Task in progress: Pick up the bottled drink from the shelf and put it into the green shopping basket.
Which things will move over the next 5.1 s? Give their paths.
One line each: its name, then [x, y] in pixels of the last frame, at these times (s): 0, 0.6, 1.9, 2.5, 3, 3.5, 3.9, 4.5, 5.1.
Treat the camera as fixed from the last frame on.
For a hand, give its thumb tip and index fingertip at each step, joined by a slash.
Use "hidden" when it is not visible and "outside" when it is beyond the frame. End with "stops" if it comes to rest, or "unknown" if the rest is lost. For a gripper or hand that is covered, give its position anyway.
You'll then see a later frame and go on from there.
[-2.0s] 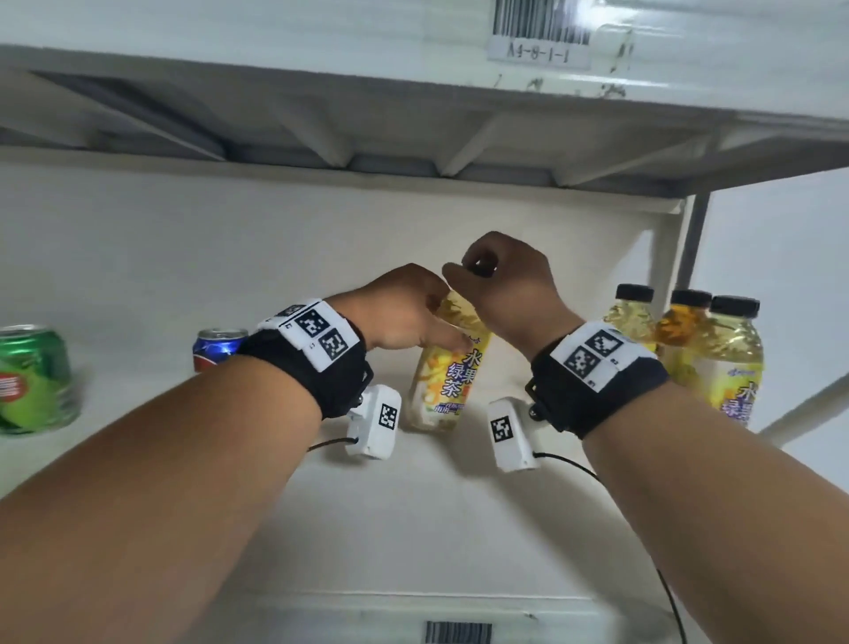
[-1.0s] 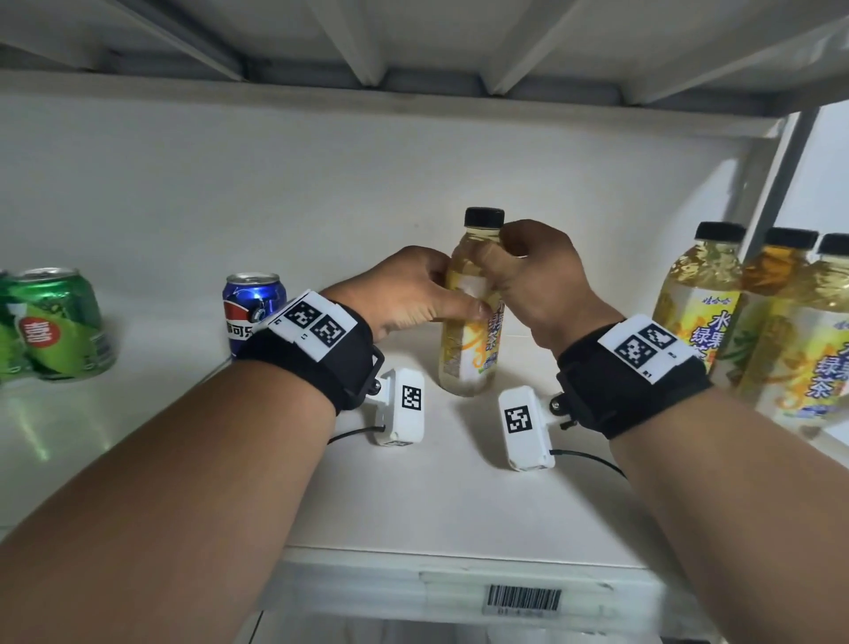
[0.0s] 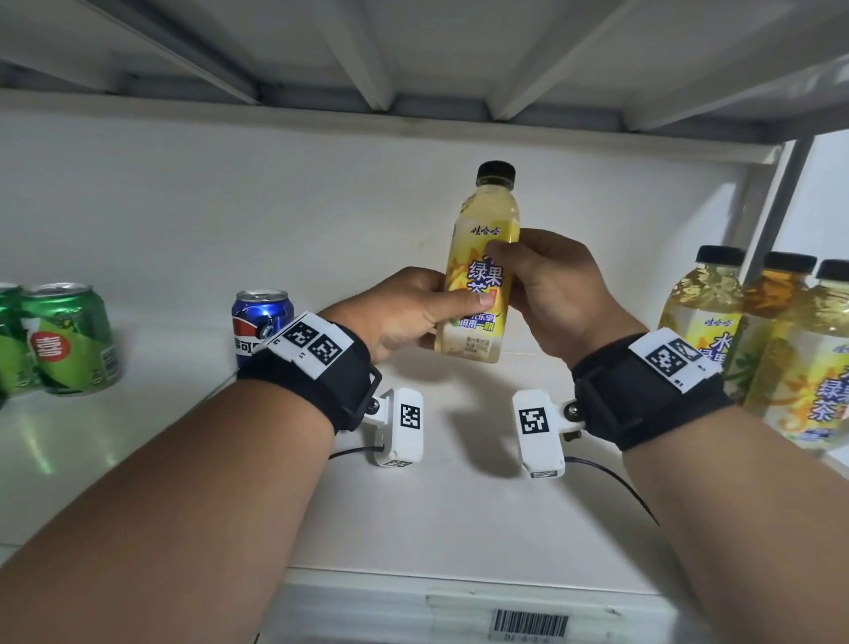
yellow-label fruit tea bottle: [480, 264] [490, 261] [452, 310] [465, 273] stops
yellow-label fruit tea bottle: [704, 313] [704, 313] [704, 313] [704, 313] [704, 313] [662, 259] [634, 262] [638, 269] [650, 259]
left hand: [492, 303]/[484, 310] [495, 308]/[481, 300] [451, 344]/[449, 319] [506, 283]/[491, 280] [739, 313]/[683, 277] [664, 208]/[646, 213] [612, 250]/[600, 267] [631, 331]/[623, 310] [642, 313]/[631, 307]
right hand: [491, 254]/[486, 253] [479, 256]/[489, 250] [454, 306]/[459, 283] [535, 270]/[544, 245] [765, 250]/[761, 231] [652, 254]/[663, 224] [629, 251]/[619, 253] [602, 282]/[614, 266] [647, 255]/[630, 271]

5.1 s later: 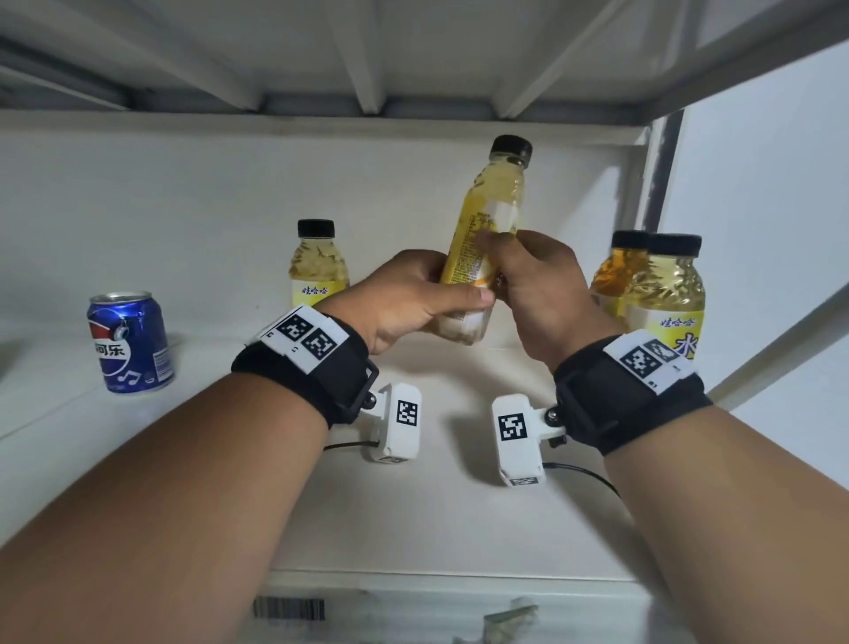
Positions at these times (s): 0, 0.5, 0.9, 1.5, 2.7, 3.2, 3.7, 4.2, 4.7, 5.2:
yellow-label fruit tea bottle: [317, 270] [317, 270] [317, 270] [317, 270] [317, 270] [317, 309] [298, 274] stops
yellow-label fruit tea bottle: [483, 242] [470, 256] [466, 282] [454, 265] [354, 312] [236, 291] hidden hidden hidden hidden
yellow-label fruit tea bottle: [665, 305] [665, 305] [665, 305] [665, 305] [665, 305] [665, 305] [665, 305] [647, 348] [488, 356] [92, 445]
left hand: [487, 297]/[485, 291] [474, 292]/[468, 297] [482, 310]/[449, 309] [473, 314]/[464, 282] [379, 281]/[360, 249] [330, 243]/[324, 229] [393, 223]/[389, 207] [600, 261]/[584, 247] [506, 319]/[473, 298] [240, 370]/[235, 347]
right hand: [481, 238]/[477, 256] [470, 242]/[476, 273] [452, 273]/[469, 287] [458, 246]/[457, 250] [375, 223]/[388, 217] [350, 230]/[360, 222] [402, 234]/[417, 218] [645, 265]/[645, 246] [486, 208]/[490, 208] [194, 307]/[273, 291]

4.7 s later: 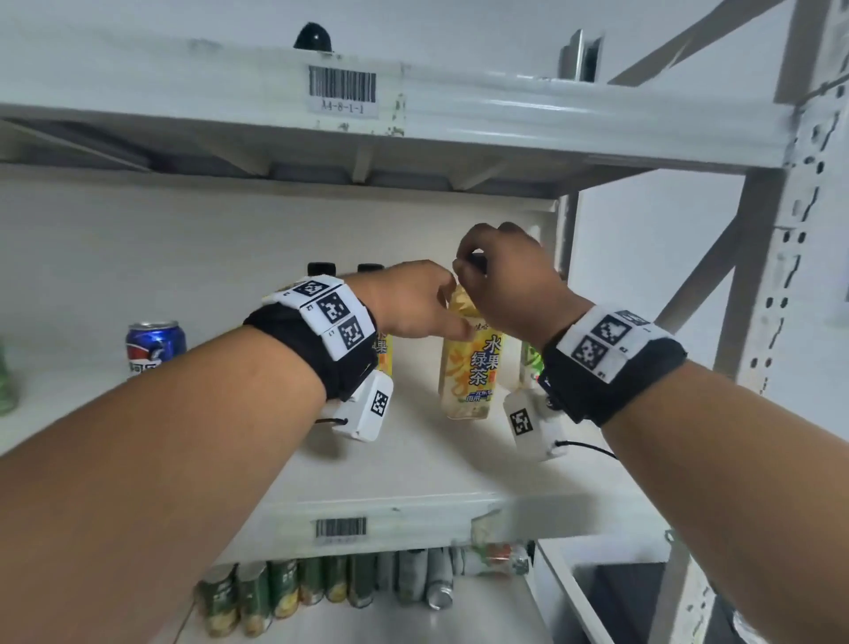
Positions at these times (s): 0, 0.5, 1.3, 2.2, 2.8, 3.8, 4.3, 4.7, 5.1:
yellow-label fruit tea bottle: [471, 345] [306, 381] [313, 373] [313, 371] [316, 394] [299, 372] [315, 328] [318, 339] [312, 309]
left hand: [474, 330]/[451, 318] [307, 365]/[303, 351] [304, 451]/[299, 422] [300, 458]/[297, 420] [296, 455]/[301, 426] [290, 426]/[283, 397] [309, 355]/[291, 339] [315, 330]/[289, 311] [441, 286]/[430, 266]
right hand: [460, 260]/[461, 260] [288, 322]/[325, 314] [278, 410]/[321, 414] [279, 405]/[308, 416] [292, 401]/[317, 405] [271, 354]/[300, 333] [283, 311]/[312, 287] [302, 305]/[330, 286] [444, 275]/[452, 267]

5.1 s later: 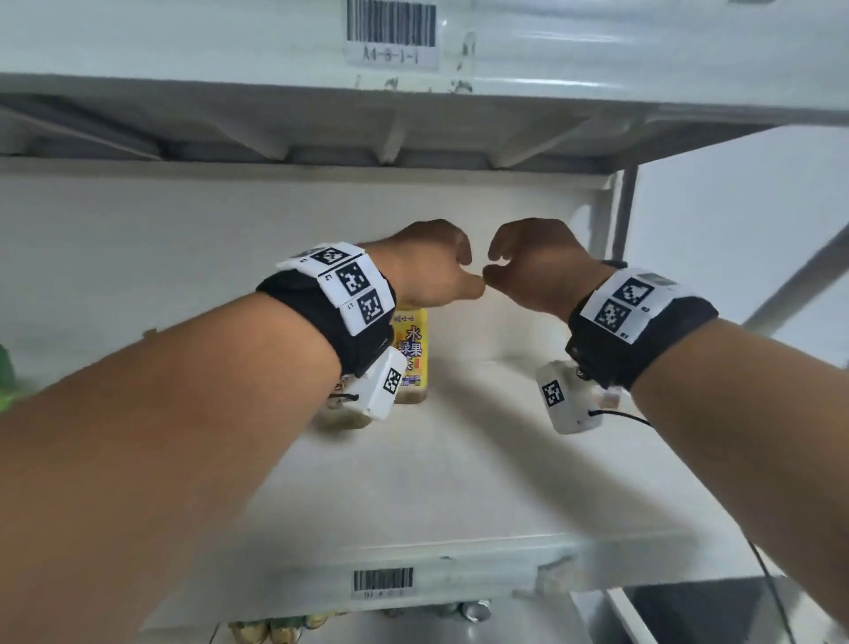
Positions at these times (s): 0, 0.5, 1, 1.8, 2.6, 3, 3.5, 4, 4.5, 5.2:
green-label amber tea bottle: [603, 330] [599, 344] [515, 359] [342, 405] [350, 380] [368, 379] [372, 382] [350, 380] [363, 378] [404, 388]
left hand: [484, 282]/[468, 257] [567, 303]/[552, 285] [506, 334]/[481, 301] [309, 417]/[307, 394] [322, 521]/[327, 454] [328, 527]/[329, 475] [330, 520]/[328, 466] [332, 488]/[329, 459] [332, 497]/[306, 463] [327, 499]/[321, 443]
right hand: [485, 267]/[493, 258] [591, 280]/[592, 273] [509, 270]/[511, 269] [256, 359]/[317, 280] [321, 433]/[351, 445] [301, 449]/[319, 436] [314, 436]/[334, 425] [347, 420]/[333, 439] [300, 434]/[325, 435] [313, 443]/[329, 422]

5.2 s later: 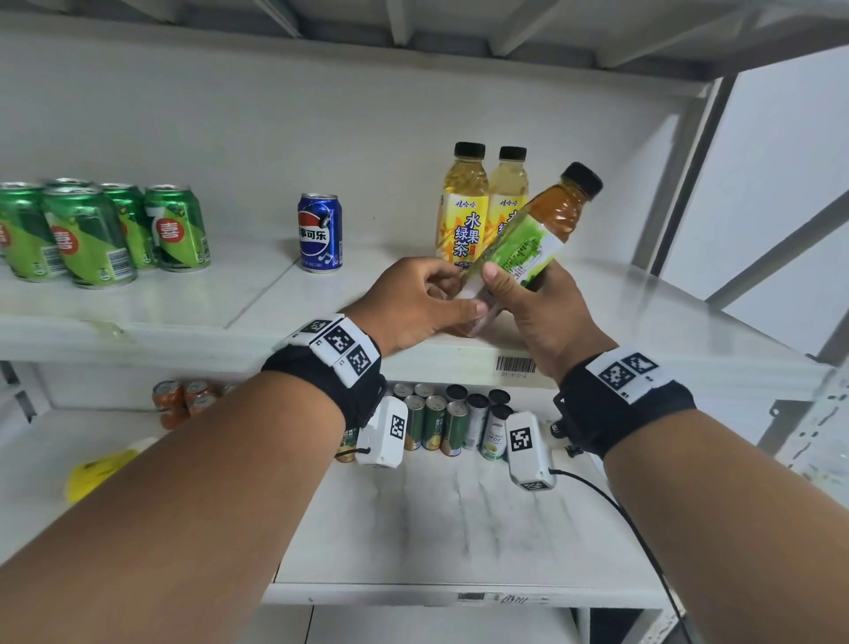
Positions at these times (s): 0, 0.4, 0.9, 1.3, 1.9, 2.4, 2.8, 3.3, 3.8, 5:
yellow-label fruit tea bottle: hidden hidden hidden hidden hidden hidden [475, 148] [472, 147] [509, 150] [616, 183]
yellow-label fruit tea bottle: [505, 195] [505, 195] [505, 195] [505, 195] [527, 161] [539, 142] [546, 131] [537, 134] [583, 139] [700, 165]
yellow-label fruit tea bottle: [463, 208] [463, 208] [463, 208] [463, 208] [463, 208] [466, 216] [465, 216] [466, 217] [506, 218] [629, 227]
green-label amber tea bottle: [524, 248] [484, 238] [485, 240] [486, 242] [505, 213] [507, 225] [507, 225] [507, 223] [548, 225] [670, 235]
left hand: [482, 309]/[468, 278] [490, 316]/[468, 296] [477, 314]/[471, 286] [475, 298]/[467, 280] [498, 216]/[483, 198] [474, 226]/[453, 213] [477, 234]/[472, 230] [468, 244]/[473, 232] [509, 244]/[512, 233] [636, 255]/[625, 246]
right hand: [487, 262]/[484, 257] [481, 270]/[478, 285] [471, 272]/[471, 268] [480, 255]/[483, 253] [499, 159]/[523, 163] [502, 185]/[520, 180] [504, 229]/[508, 218] [492, 237]/[492, 223] [537, 234]/[532, 221] [662, 246]/[648, 224]

